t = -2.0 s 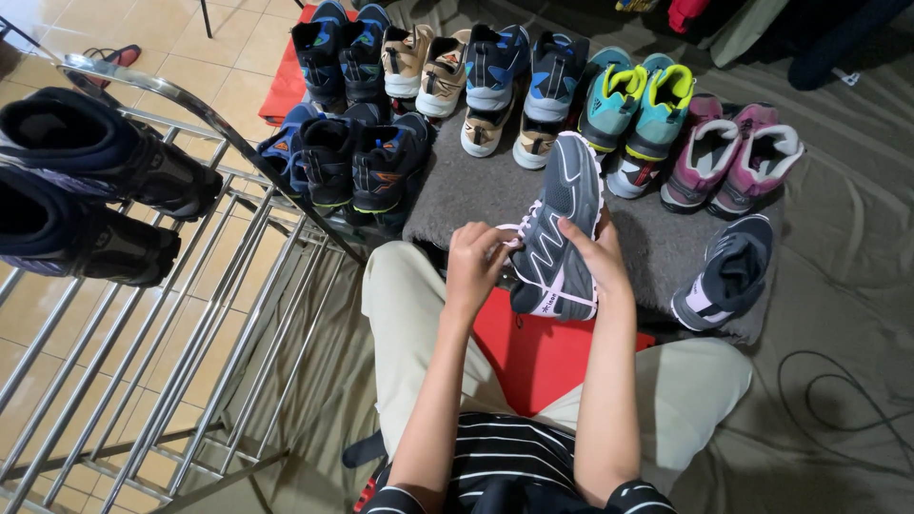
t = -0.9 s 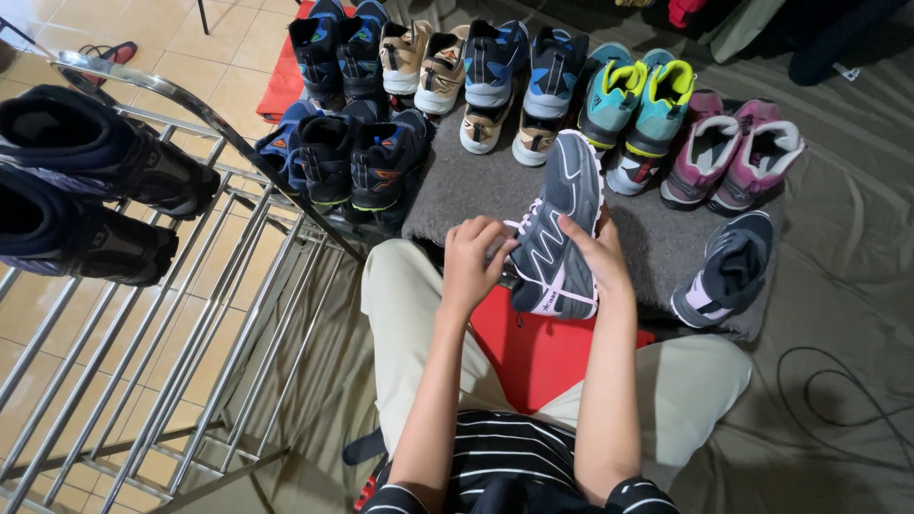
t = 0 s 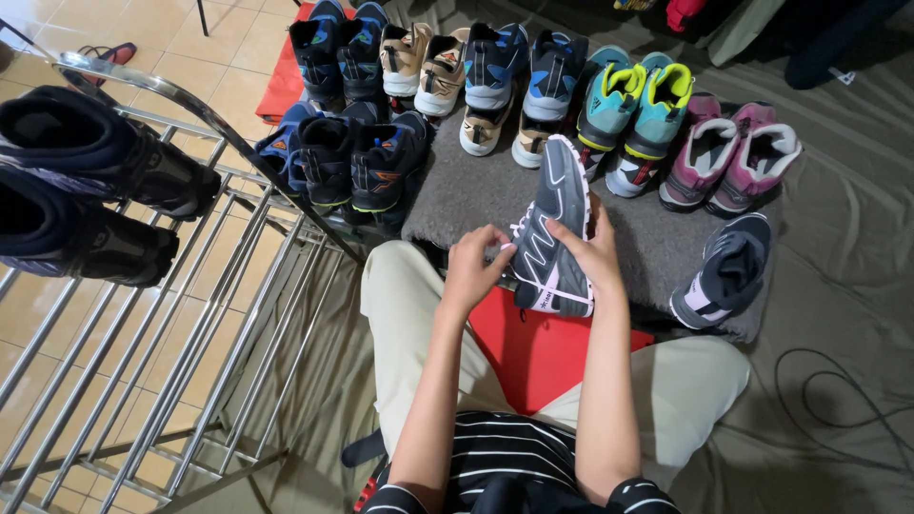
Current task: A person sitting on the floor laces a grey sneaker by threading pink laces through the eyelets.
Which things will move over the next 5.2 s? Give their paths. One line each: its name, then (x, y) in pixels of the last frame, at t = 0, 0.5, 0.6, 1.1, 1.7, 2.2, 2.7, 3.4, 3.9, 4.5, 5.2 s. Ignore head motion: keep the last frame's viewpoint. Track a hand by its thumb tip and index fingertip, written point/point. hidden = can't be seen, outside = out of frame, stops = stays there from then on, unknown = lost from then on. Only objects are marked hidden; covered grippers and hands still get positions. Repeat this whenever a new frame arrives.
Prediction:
grey sneaker with pink trim: (557, 231) (550, 227) (554, 224) (574, 226) (576, 225) (579, 228) (523, 233) (487, 230) (502, 227) (488, 220) (481, 219)
pink shoelace: (516, 231) (506, 235) (510, 239) (530, 226) (534, 225) (583, 211) (528, 233) (514, 221) (531, 230) (524, 224) (511, 224)
left hand: (514, 250)/(505, 247) (506, 244)/(502, 243) (499, 236)/(498, 234) (498, 241)/(499, 230) (516, 255)/(513, 253) (504, 235)/(518, 245) (491, 245)/(508, 241) (513, 248)/(468, 212) (529, 248)/(482, 209) (516, 230)/(462, 203) (505, 235)/(452, 205)
right hand: (540, 223)/(574, 190) (528, 219)/(573, 183) (528, 216)/(583, 181) (571, 227)/(591, 207) (575, 211)/(597, 206) (613, 195)/(582, 189) (558, 198)/(560, 205) (533, 244)/(524, 231) (543, 253)/(533, 246) (554, 236)/(553, 241) (517, 237)/(518, 234)

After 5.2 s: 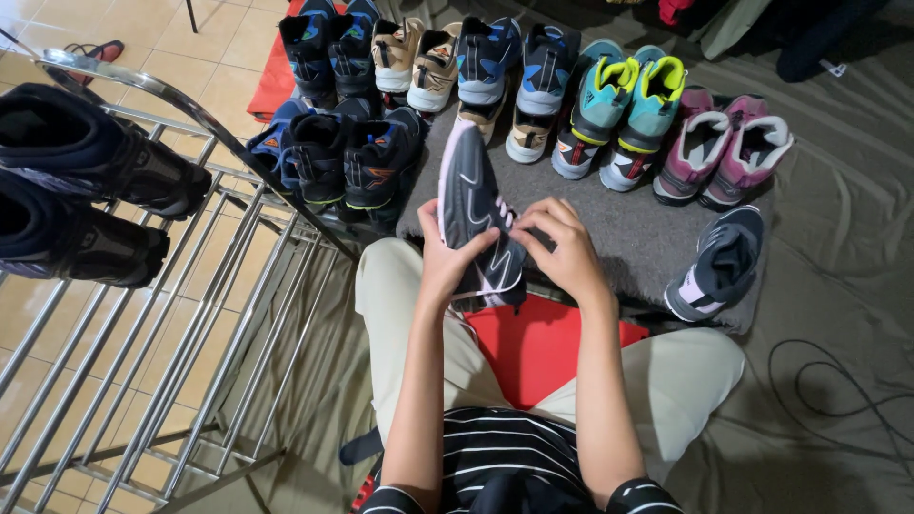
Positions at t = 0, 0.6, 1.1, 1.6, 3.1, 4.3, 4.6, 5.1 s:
grey sneaker with pink trim: (477, 214) (484, 225) (485, 215) (492, 199) (470, 244) (480, 249) stops
pink shoelace: (507, 218) (521, 229) (524, 227) (535, 215) (501, 235) (517, 245) (513, 248) (524, 241)
left hand: (501, 230)/(448, 200) (502, 237)/(462, 197) (505, 230)/(457, 194) (518, 226)/(456, 180) (492, 246)/(447, 216) (502, 252)/(460, 235) stops
right hand: (513, 232)/(514, 229) (540, 226)/(542, 238) (534, 240)/(547, 249) (538, 224)/(538, 197) (499, 246)/(521, 242) (534, 235)/(536, 224) (519, 266)/(514, 253) (551, 234)/(538, 233)

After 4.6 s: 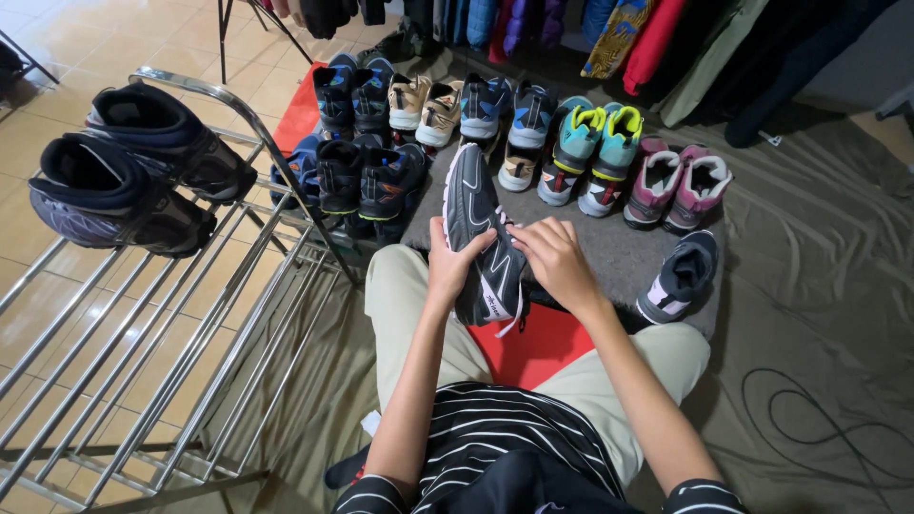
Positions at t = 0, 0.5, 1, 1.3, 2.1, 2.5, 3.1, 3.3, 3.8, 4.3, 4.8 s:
grey sneaker with pink trim: (480, 233) (483, 228) (468, 236) (468, 251) (488, 246) (500, 249) (494, 241) (491, 240) (466, 241) (483, 237) (493, 243)
pink shoelace: (507, 226) (516, 227) (489, 220) (483, 232) (507, 235) (523, 239) (521, 232) (518, 232) (534, 254) (503, 229) (507, 231)
left hand: (501, 227)/(464, 222) (502, 229)/(467, 222) (474, 219)/(450, 213) (460, 239)/(454, 239) (500, 236)/(475, 225) (514, 236)/(487, 224) (508, 230)/(481, 227) (509, 233)/(481, 231) (471, 233)/(449, 234) (470, 229)/(471, 235) (470, 225)/(464, 226)
right hand: (512, 241)/(508, 230) (537, 221)/(527, 221) (511, 240)/(486, 227) (490, 244)/(477, 243) (520, 252)/(513, 244) (540, 239)/(529, 245) (526, 258)/(522, 243) (524, 256)/(522, 244) (595, 193)/(602, 196) (538, 230)/(533, 231) (530, 245)/(527, 241)

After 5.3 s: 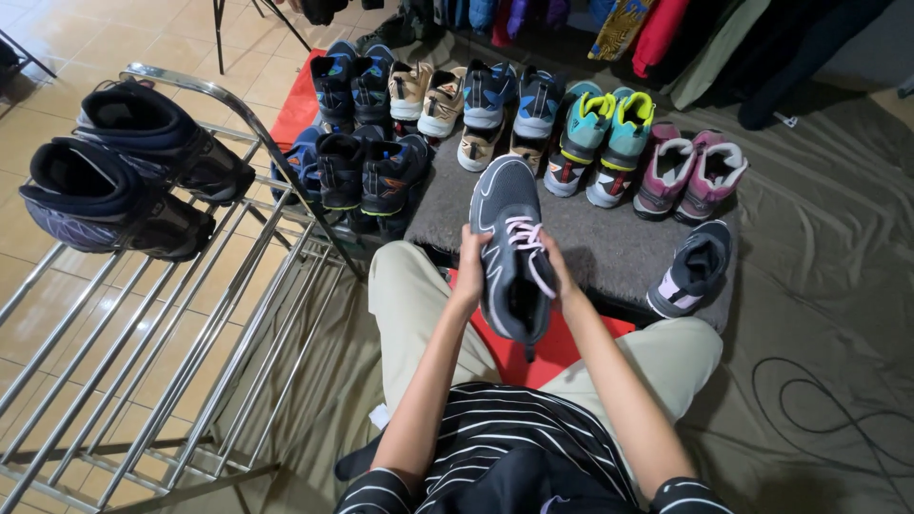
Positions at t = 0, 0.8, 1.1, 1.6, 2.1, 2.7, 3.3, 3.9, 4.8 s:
grey sneaker with pink trim: (513, 247) (539, 241) (533, 241) (546, 236) (550, 235) (550, 238) (552, 238) (557, 241) (554, 245)
left hand: (489, 233)/(491, 226) (521, 243)/(526, 235) (491, 233)/(494, 225) (522, 251)/(518, 246) (479, 221)/(482, 222) (528, 247)/(515, 248) (490, 228)/(487, 220) (497, 234)/(495, 236) (531, 250)/(525, 251)
right hand: (536, 225)/(519, 229) (529, 222)/(572, 209) (525, 229)/(565, 207) (530, 234)/(569, 209) (541, 231)/(575, 211) (532, 234)/(568, 212) (539, 233)/(571, 213) (552, 235)/(579, 215) (542, 241)/(574, 221)

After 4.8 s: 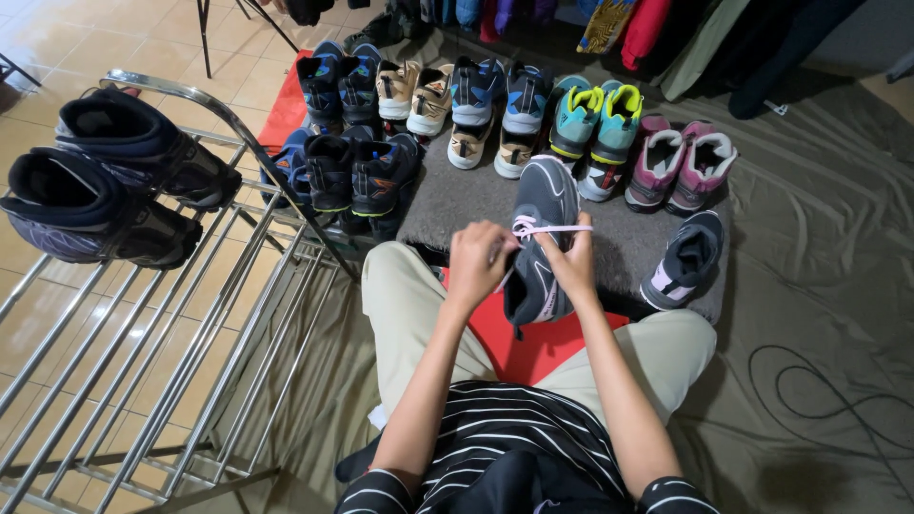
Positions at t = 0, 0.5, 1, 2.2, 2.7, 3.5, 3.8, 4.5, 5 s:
grey sneaker with pink trim: (541, 240) (544, 242) (540, 241) (546, 230) (544, 232) (477, 222) (480, 218) (486, 236) (495, 242)
pink shoelace: (526, 228) (528, 231) (525, 229) (528, 224) (537, 224) (501, 214) (514, 228) (511, 223) (522, 233)
left hand: (518, 245)/(512, 247) (511, 246)/(504, 237) (516, 248)/(513, 249) (511, 249)/(499, 255) (495, 244)/(499, 246) (483, 242)/(459, 220) (492, 245)/(459, 219) (493, 232)/(467, 209) (504, 237)/(469, 198)
right hand: (529, 236)/(560, 215) (533, 237)/(565, 219) (526, 235)/(561, 217) (536, 229)/(566, 205) (549, 210)/(577, 199) (556, 213)/(535, 222) (567, 224)/(567, 237) (519, 239)/(512, 231) (525, 253)/(544, 252)

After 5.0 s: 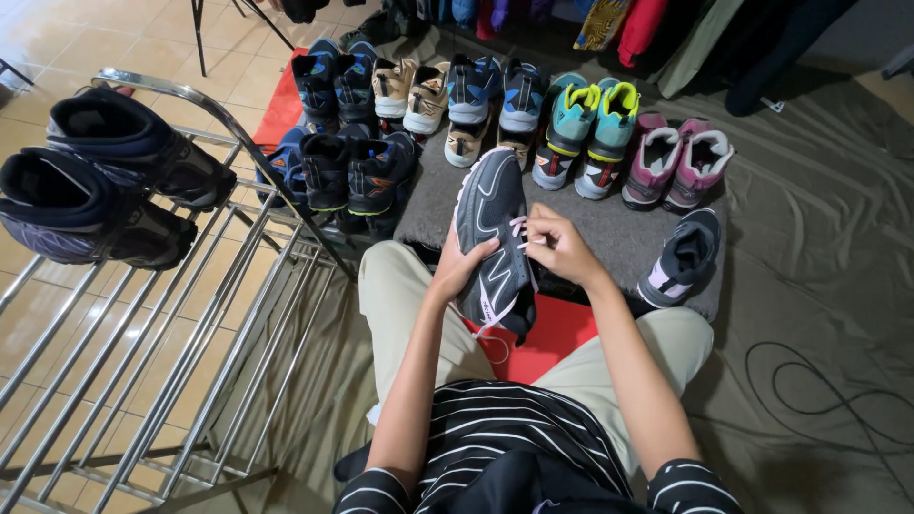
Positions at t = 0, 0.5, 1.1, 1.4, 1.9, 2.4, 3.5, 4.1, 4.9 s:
grey sneaker with pink trim: (494, 240) (484, 231) (475, 228) stops
pink shoelace: (521, 231) (517, 221) (500, 222) (514, 218) (498, 226) (516, 224) (513, 224) (502, 229) (520, 236)
left hand: (503, 236)/(468, 197) (498, 232)/(452, 200) (491, 230)/(450, 208) (483, 229)/(446, 212) stops
right hand: (524, 251)/(543, 250) (540, 213)/(535, 219) (500, 229)/(514, 230) (536, 202)/(547, 211) (501, 239)/(496, 224) (541, 209)/(541, 209) (536, 215)/(538, 216) (499, 239)/(510, 239) (544, 216)/(541, 207)

